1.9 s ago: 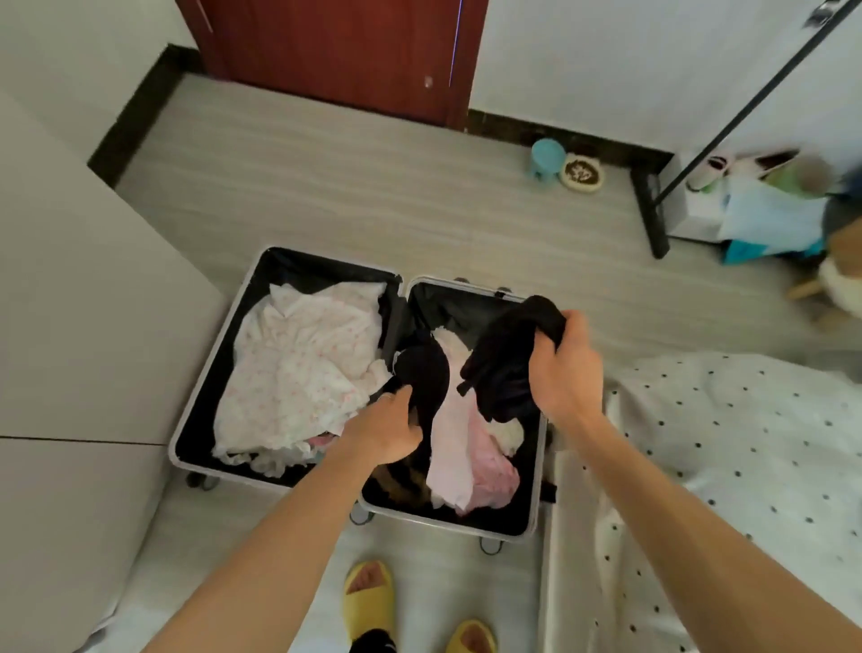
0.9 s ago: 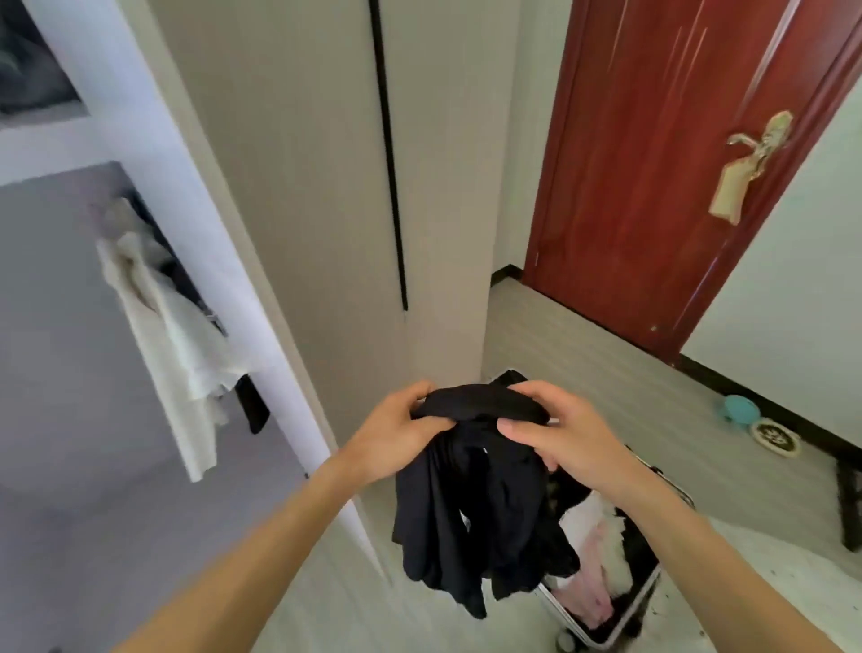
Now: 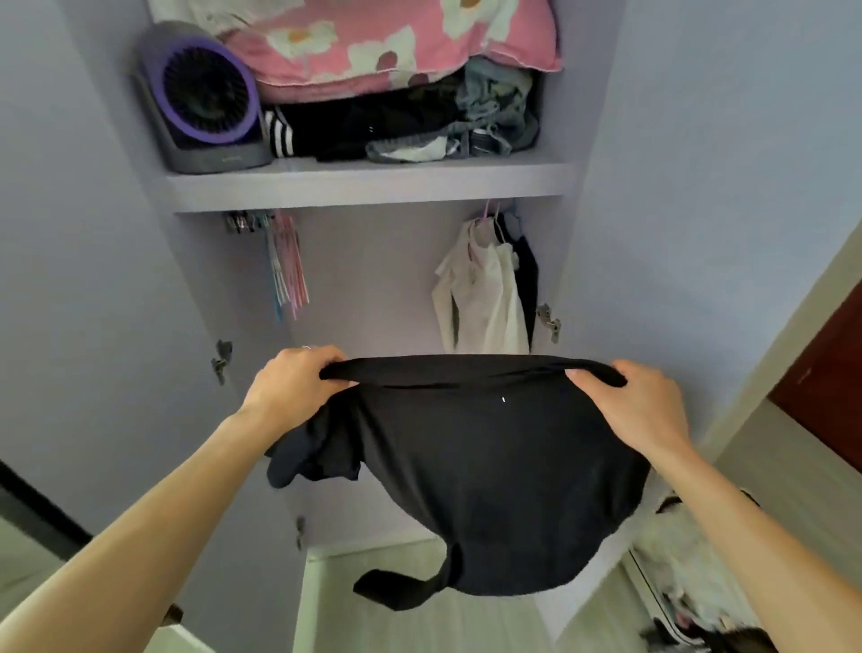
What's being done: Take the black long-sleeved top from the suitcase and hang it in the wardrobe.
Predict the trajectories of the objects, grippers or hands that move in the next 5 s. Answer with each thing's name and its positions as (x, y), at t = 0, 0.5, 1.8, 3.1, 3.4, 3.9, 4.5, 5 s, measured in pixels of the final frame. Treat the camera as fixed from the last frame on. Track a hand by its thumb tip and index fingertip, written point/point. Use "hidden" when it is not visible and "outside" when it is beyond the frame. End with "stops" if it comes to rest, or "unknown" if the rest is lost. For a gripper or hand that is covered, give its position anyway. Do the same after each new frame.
black long-sleeved top: (485, 471) (444, 431) (433, 414) (388, 433) (370, 408) (243, 385) (192, 414) (189, 399)
white wire hanger: hidden hidden hidden hidden hidden hidden (291, 261) (306, 236)
left hand: (351, 376)/(346, 375) (387, 394)/(388, 368) (402, 283)/(417, 283) (401, 344)/(396, 300) (373, 312)/(355, 329) (181, 323)/(188, 301) (167, 304)/(159, 286) (143, 301)/(142, 287)
right hand: (571, 364)/(595, 393) (486, 295)/(483, 314) (439, 325)/(479, 270) (408, 322)/(405, 333) (384, 304)/(388, 311) (324, 281)/(325, 283) (297, 296)/(301, 301) (316, 236)/(313, 245)

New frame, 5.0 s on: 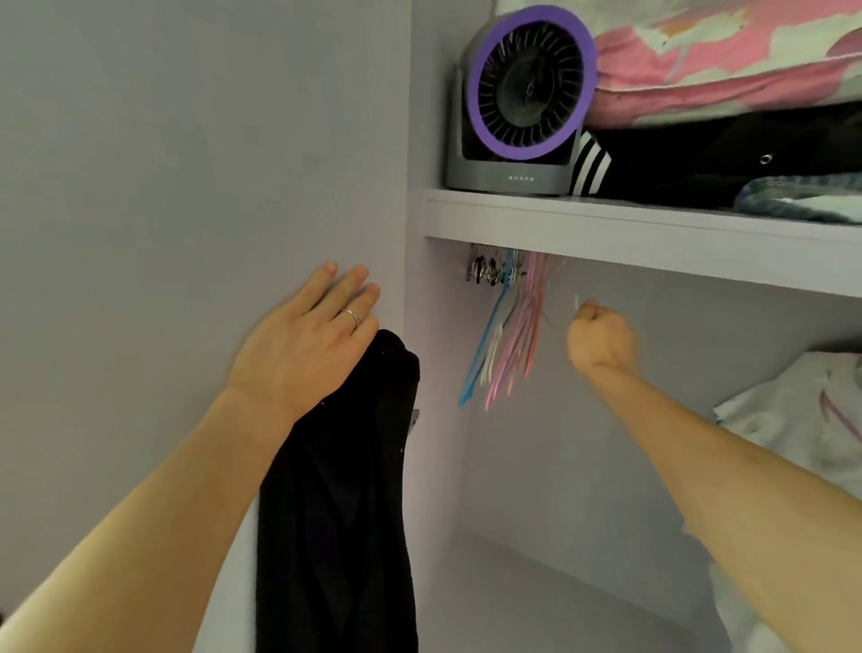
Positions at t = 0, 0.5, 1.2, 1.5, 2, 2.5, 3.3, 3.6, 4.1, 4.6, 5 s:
black long-sleeved top: (337, 498) (374, 524) outside outside outside outside outside outside outside outside outside
white wire hanger: (576, 304) (658, 386) outside outside outside outside outside outside outside outside hidden
left hand: (347, 328)/(356, 310) (372, 357)/(366, 349) (720, 550)/(717, 595) (779, 562)/(765, 618) (829, 582)/(735, 628) outside outside outside/(721, 628) (585, 476)/(591, 478) outside outside
right hand: (595, 309)/(580, 321) (728, 455)/(738, 513) outside outside outside unknown

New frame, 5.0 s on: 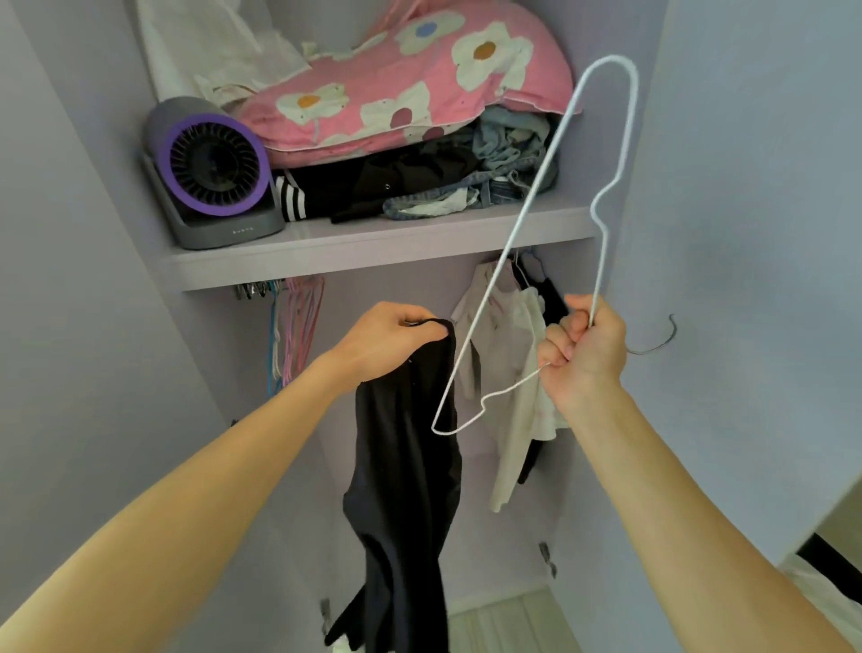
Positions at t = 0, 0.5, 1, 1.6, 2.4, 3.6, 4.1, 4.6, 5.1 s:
black long-sleeved top: (404, 485) (415, 466) (421, 486) (442, 474) (442, 502) (477, 500) (465, 509) (463, 507) (487, 500)
white wire hanger: (545, 276) (470, 286) (459, 381) (470, 363) (444, 357) (474, 365) (481, 372) (486, 382) (489, 395)
left hand: (445, 325)/(445, 344) (415, 304)/(431, 311) (326, 309)/(336, 316) (315, 328)/(327, 330) (380, 335)/(374, 351) (382, 383)/(382, 383) (342, 410)/(341, 405) (321, 377)/(342, 377) (397, 360)/(401, 363)
right hand: (563, 306)/(587, 330) (510, 307)/(521, 314) (504, 348)/(514, 370) (489, 338)/(503, 362) (436, 319)/(460, 329) (461, 321)/(479, 338) (473, 329)/(489, 356) (481, 345)/(500, 367) (483, 362)/(508, 366)

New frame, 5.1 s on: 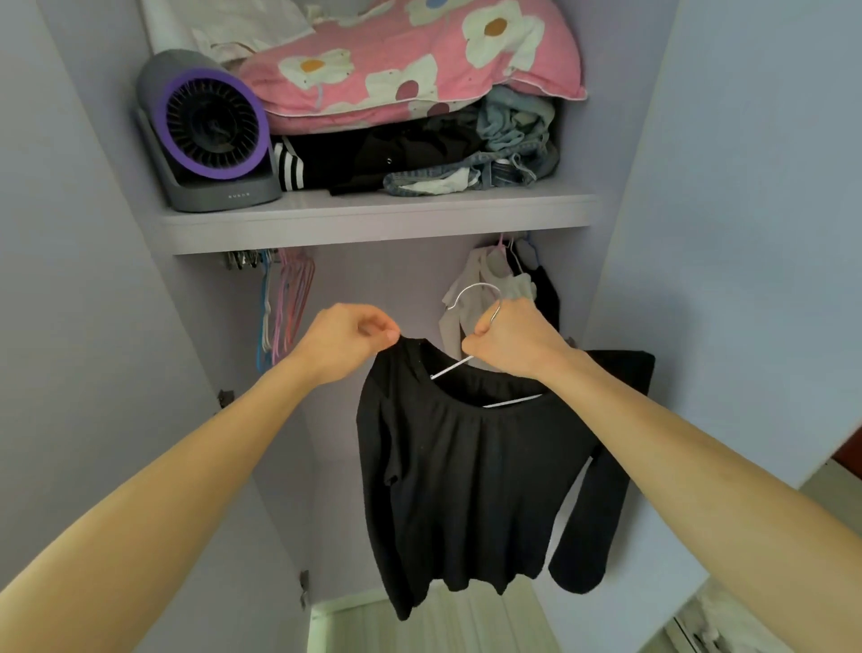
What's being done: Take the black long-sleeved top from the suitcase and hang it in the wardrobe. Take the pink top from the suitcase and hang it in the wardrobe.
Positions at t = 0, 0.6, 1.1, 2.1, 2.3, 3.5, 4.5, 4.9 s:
black long-sleeved top: (478, 471) (465, 495) (415, 480) (399, 484) (415, 479) (452, 343) (484, 331) (484, 331)
white wire hanger: (485, 370) (477, 355) (407, 355) (399, 350) (410, 339) (464, 252) (485, 270) (485, 270)
left hand: (396, 333)/(400, 336) (444, 352)/(445, 367) (408, 316)/(410, 340) (409, 312)/(408, 337) (423, 302)/(414, 324) (412, 237)/(401, 198) (424, 261)/(415, 207) (648, 433)/(662, 429)
right hand: (480, 339)/(506, 343) (457, 311)/(466, 318) (504, 351)/(499, 366) (487, 375)/(491, 388) (485, 358)/(498, 381) (479, 280)/(486, 267) (524, 305)/(533, 289) (680, 464)/(673, 440)

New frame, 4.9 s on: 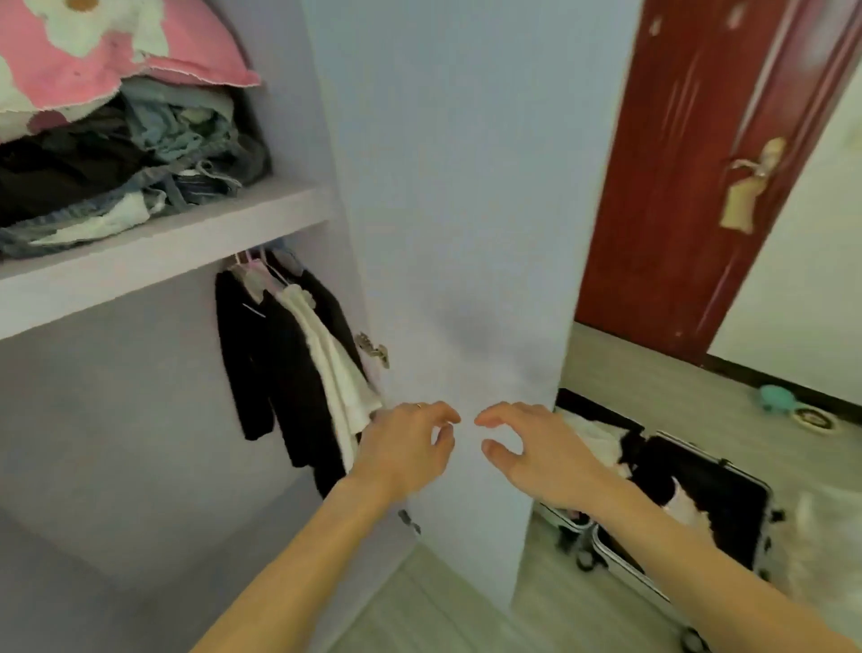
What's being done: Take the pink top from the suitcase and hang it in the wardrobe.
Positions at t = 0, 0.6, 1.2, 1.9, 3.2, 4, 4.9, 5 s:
pale pink top: (683, 508) (683, 508) (683, 508) (686, 525) (853, 333) (636, 487) outside outside
left hand: (450, 420)/(463, 407) (707, 468)/(710, 468) (687, 434)/(686, 432) (630, 527)/(622, 505) (806, 326)/(795, 291) (587, 436)/(580, 449) (200, 549)/(202, 512) (144, 566)/(124, 527)
right hand: (484, 436)/(473, 414) (798, 510)/(786, 497) (774, 464)/(778, 462) (679, 530)/(702, 545) outside/(855, 310) (644, 442)/(684, 447) (353, 548)/(336, 534) (357, 515)/(341, 510)

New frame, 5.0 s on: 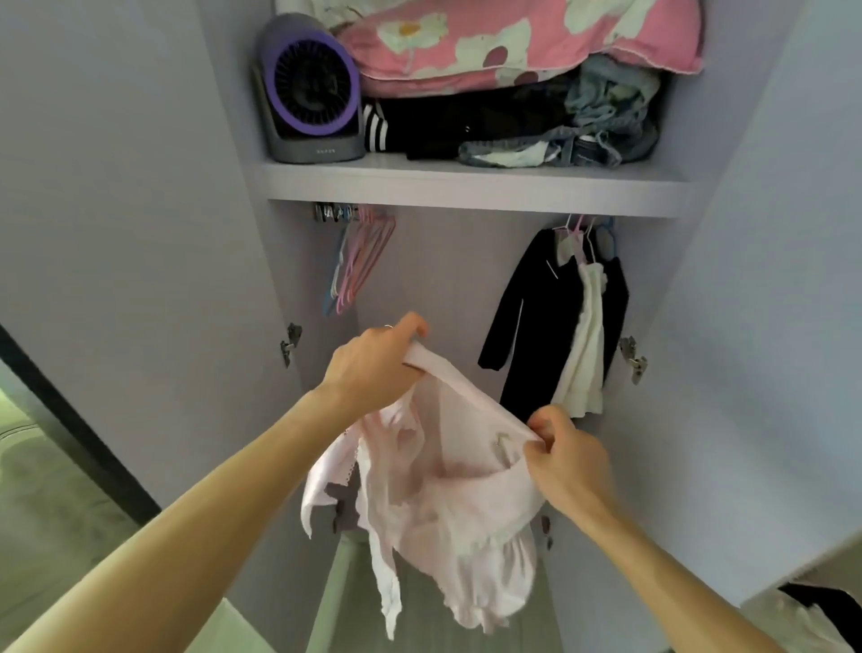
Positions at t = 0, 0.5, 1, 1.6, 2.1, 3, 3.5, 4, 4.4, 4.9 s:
pale pink top: (444, 485) (446, 458) (462, 454) (479, 472) (455, 408) (321, 412) (277, 362) (274, 371) (272, 375) (362, 419)
coral pink hanger: (372, 256) (372, 256) (372, 256) (372, 256) (372, 256) (372, 256) (372, 256) (367, 236) (407, 232) (456, 311)
left hand: (423, 357)/(426, 330) (414, 375)/(375, 355) (381, 370)/(366, 348) (374, 395)/(352, 406) (343, 341)/(358, 343) (322, 300)/(310, 297) (241, 267)/(237, 256) (254, 281)/(246, 261) (246, 299)/(227, 305) (375, 326)/(377, 348)
right hand: (536, 442)/(529, 428) (517, 405)/(557, 398) (570, 361)/(578, 363) (552, 388)/(562, 390) (562, 346)/(553, 352) (379, 308)/(386, 320) (353, 282)/(361, 285) (356, 269)/(353, 283) (398, 237)/(394, 267) (503, 318)/(531, 348)

